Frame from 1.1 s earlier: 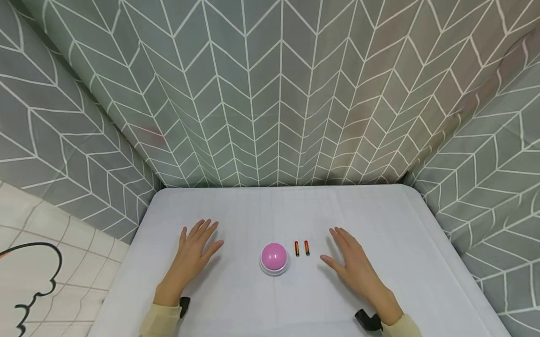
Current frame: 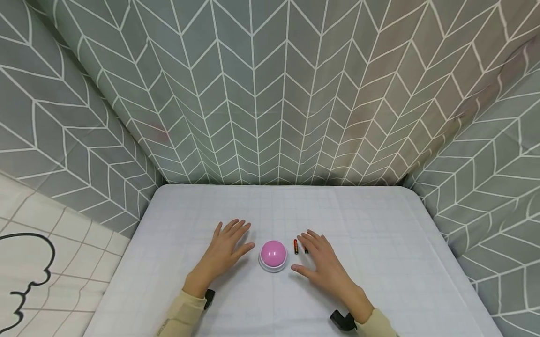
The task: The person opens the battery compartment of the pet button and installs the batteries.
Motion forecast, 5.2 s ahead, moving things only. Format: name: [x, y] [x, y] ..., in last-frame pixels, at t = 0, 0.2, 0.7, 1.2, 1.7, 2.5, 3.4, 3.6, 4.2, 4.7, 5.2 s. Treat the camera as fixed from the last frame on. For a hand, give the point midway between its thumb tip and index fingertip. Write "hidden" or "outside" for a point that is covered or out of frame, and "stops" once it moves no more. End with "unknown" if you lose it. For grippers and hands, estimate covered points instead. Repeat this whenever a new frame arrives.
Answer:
left hand: [249, 237] [254, 240] [265, 247] [269, 252] [269, 252] [267, 254] [270, 256] [271, 253] [269, 247] stops
right hand: [294, 255] [288, 257] [275, 259] [272, 258] [271, 258] [273, 256] [275, 254] [278, 250] [280, 246] [274, 259] [271, 263]

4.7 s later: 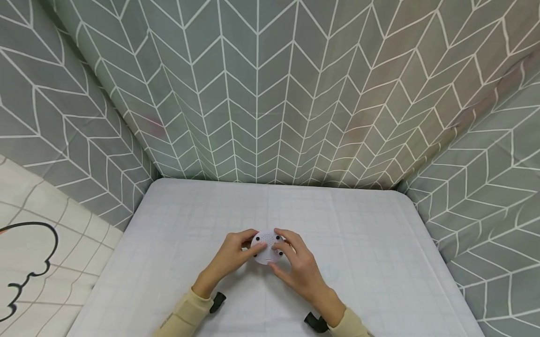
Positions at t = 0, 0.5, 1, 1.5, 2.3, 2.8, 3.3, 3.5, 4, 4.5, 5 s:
left hand: [264, 245] [263, 248] [261, 252] stops

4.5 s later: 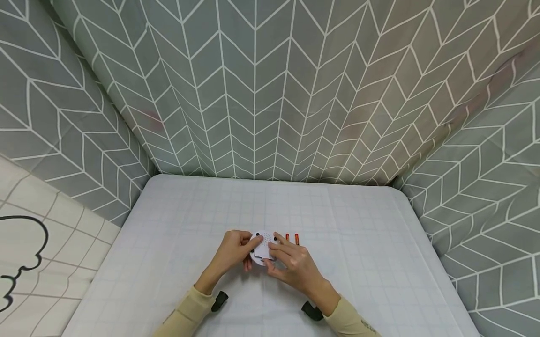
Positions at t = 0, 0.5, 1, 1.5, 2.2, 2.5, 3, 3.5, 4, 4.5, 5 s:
white battery cover: [264, 252] [263, 250] [264, 252] [264, 255] [287, 254] [285, 264] stops
right hand: [266, 258] [263, 257] [263, 259] [263, 261] [286, 260] [285, 269] [285, 272] [288, 246] [284, 246] stops

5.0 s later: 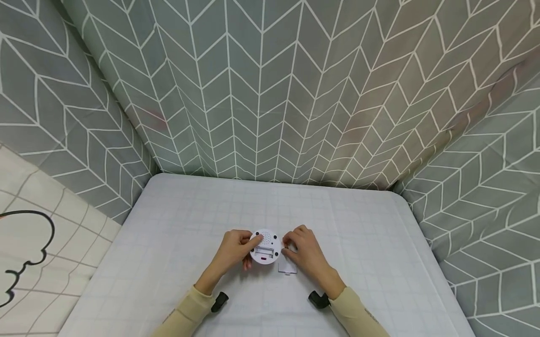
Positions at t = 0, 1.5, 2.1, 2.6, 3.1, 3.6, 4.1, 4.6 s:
red and black battery: [285, 246] [274, 252] [270, 252] [266, 251] [266, 254] [267, 254] stops
right hand: [281, 249] [276, 257] [271, 257] [274, 256] [273, 258] [275, 260] [278, 257] [292, 243]

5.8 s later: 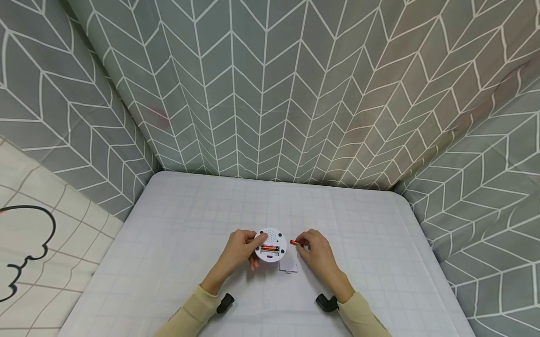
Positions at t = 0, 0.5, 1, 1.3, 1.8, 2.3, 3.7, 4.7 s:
red and black battery: [296, 243] [297, 246] [299, 244] [300, 244] [298, 248] [295, 245] [267, 250] [272, 254]
right hand: [295, 247] [288, 249] [292, 246] [296, 247] [297, 251] [291, 248] [264, 253] [267, 244]

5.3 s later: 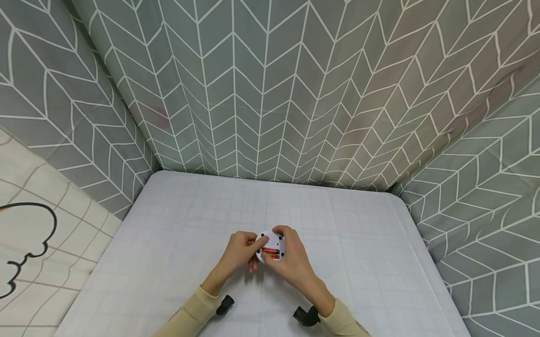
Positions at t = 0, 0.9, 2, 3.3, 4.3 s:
white battery cover: hidden hidden [287, 264] [287, 252] [272, 253]
red and black battery: [272, 255] [274, 255] [267, 251] [267, 250] [260, 251]
right hand: [266, 244] [269, 245] [284, 268] [285, 257] [269, 257]

